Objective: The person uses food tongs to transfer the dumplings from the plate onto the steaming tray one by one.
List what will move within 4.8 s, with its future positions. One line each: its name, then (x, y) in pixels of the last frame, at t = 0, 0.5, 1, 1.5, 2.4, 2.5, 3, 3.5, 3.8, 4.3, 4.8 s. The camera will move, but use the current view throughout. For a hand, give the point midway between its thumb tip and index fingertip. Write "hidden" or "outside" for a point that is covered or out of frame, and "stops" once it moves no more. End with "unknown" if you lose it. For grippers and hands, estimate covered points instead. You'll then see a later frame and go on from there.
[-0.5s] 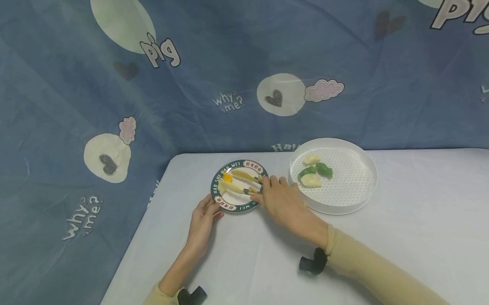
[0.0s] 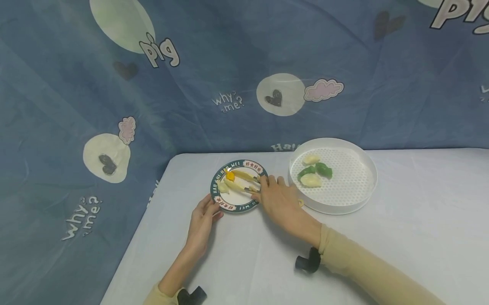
yellow food tongs: (257, 186) (259, 185) (276, 178) (300, 174) (355, 175) (360, 175) (364, 180) (365, 180) (362, 174) (329, 176) (288, 185)
orange dumpling: (230, 176) (231, 175) (248, 167) (270, 161) (324, 156) (328, 157) (334, 161) (334, 166) stops
right hand: (251, 189) (253, 186) (275, 186) (299, 184) (355, 185) (359, 187) (363, 191) (364, 194) (361, 189) (326, 187) (286, 190)

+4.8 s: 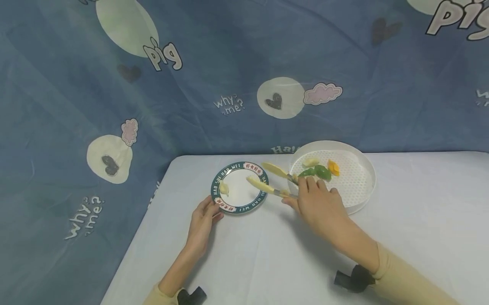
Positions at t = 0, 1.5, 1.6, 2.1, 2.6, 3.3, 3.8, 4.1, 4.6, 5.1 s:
yellow food tongs: (287, 186) (250, 194) (251, 194) (257, 195) (278, 189) (337, 188) (357, 195) (361, 201) (358, 198) (321, 192)
pale yellow dumpling: (224, 189) (224, 189) (225, 187) (230, 187) (250, 180) (303, 172) (323, 176) (326, 182) stops
right hand: (285, 191) (246, 197) (246, 195) (253, 196) (276, 193) (335, 195) (357, 207) (362, 212) (358, 211) (321, 203)

